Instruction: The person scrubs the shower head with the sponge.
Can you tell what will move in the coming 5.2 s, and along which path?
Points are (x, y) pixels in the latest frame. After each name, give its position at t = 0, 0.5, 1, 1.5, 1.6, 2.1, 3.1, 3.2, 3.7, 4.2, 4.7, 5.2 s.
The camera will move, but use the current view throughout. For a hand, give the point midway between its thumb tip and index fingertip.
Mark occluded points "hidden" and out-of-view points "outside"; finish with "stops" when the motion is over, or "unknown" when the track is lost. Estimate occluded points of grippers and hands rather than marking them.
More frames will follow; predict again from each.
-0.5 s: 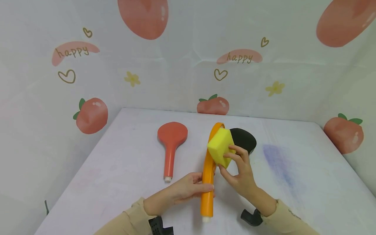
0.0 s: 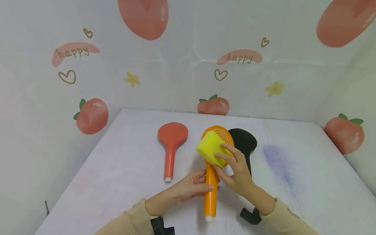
orange shower head: (212, 168) (212, 173) (215, 166) (212, 165) (212, 165) (214, 165) (211, 161) (211, 161) (208, 157) (207, 155) (203, 151) (202, 151)
yellow sponge: (214, 149) (209, 151) (217, 142) (213, 144) (211, 145) (225, 138) (221, 149) (223, 148) (226, 149) (228, 149) (217, 161) (216, 163)
left hand: (213, 180) (212, 180) (212, 182) (212, 182) (212, 182) (210, 182) (208, 176) (207, 176) (206, 173) (207, 171) (208, 168) (200, 157)
right hand: (214, 163) (209, 165) (217, 153) (214, 156) (213, 157) (223, 151) (222, 161) (225, 160) (228, 162) (229, 161) (219, 175) (218, 176)

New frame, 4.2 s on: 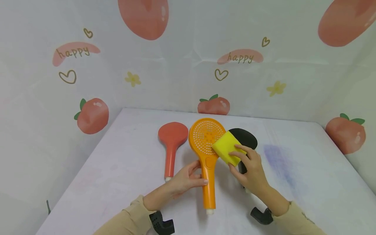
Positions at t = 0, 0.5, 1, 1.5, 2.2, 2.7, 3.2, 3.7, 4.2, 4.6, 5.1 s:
yellow sponge: (229, 149) (217, 161) (216, 163) (214, 166) (208, 184) (216, 168) (219, 166) (215, 174) (215, 171) (211, 177) (215, 168)
left hand: (207, 171) (208, 169) (200, 157) (197, 155) (194, 151) (194, 151) (193, 152) (192, 153) stops
right hand: (229, 161) (219, 175) (218, 176) (216, 180) (213, 194) (221, 182) (223, 181) (219, 188) (218, 186) (215, 191) (218, 183)

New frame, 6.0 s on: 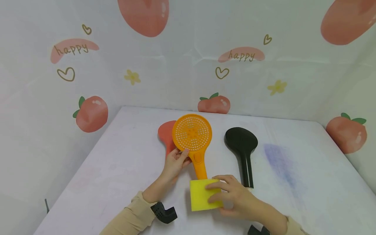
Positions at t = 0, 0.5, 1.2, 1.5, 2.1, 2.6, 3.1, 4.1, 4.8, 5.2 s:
yellow sponge: (206, 195) (213, 173) (212, 170) (210, 172) (207, 172) (208, 196) (212, 174) (213, 173) (212, 171) (208, 173)
left hand: (187, 150) (185, 149) (191, 148) (195, 151) (192, 150) (186, 146) (194, 151) stops
right hand: (212, 205) (217, 187) (214, 182) (211, 184) (209, 185) (211, 206) (215, 188) (216, 186) (214, 183) (209, 186)

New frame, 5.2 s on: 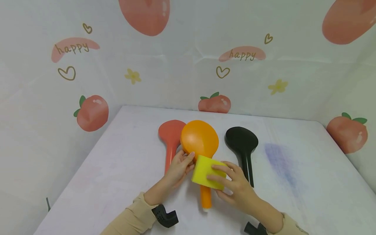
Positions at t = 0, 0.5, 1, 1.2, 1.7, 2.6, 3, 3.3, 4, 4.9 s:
orange shower head: (201, 151) (197, 152) (200, 151) (197, 151) (196, 149) (196, 150) (199, 145) (196, 134) (194, 129) (184, 129)
yellow sponge: (209, 172) (208, 193) (210, 172) (208, 191) (212, 168) (214, 169) (217, 156) (216, 165) (216, 166) (212, 172)
left hand: (193, 150) (188, 146) (191, 148) (187, 146) (186, 145) (185, 144) (188, 139) (184, 129) (182, 126) (171, 126)
right hand: (210, 185) (211, 201) (212, 185) (211, 202) (214, 181) (217, 181) (217, 168) (219, 174) (218, 171) (214, 186)

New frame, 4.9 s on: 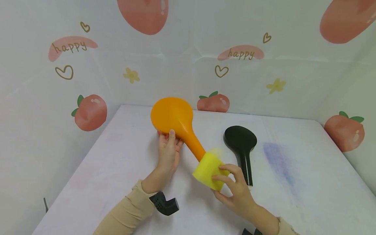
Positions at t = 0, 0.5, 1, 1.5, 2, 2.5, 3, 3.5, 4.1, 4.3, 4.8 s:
orange shower head: (183, 128) (179, 129) (184, 130) (201, 143) (206, 145) stops
yellow sponge: (211, 171) (223, 164) (230, 159) (245, 151) (251, 152) (251, 150) (258, 147) (268, 145) (275, 147) (274, 148) (272, 145)
left hand: (170, 126) (167, 128) (173, 130) (192, 137) (198, 137) (198, 141) (212, 141) (236, 159) (240, 162) (240, 163) (236, 163)
right hand: (213, 185) (220, 176) (229, 166) (248, 155) (255, 155) (255, 153) (261, 149) (273, 147) (280, 149) (280, 151) (277, 146)

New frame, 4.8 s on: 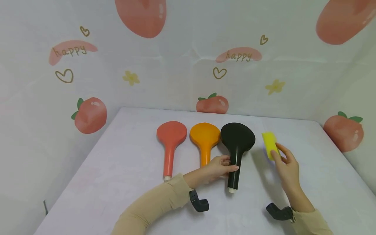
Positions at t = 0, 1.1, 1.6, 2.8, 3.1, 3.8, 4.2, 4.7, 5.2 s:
yellow sponge: (270, 146) (214, 147) (218, 138) (209, 137) (221, 124) (218, 122) (221, 123) (223, 128) (217, 137)
black shower head: (237, 148) (220, 126) (209, 151) (225, 128) (215, 146) (217, 152) (215, 152) (210, 148) (207, 150)
left hand: (235, 164) (216, 169) (214, 170) (217, 173) (217, 174) (218, 177) (217, 176) (214, 173) (213, 170)
right hand: (276, 147) (217, 160) (221, 150) (212, 149) (222, 135) (219, 132) (220, 134) (225, 140) (221, 149)

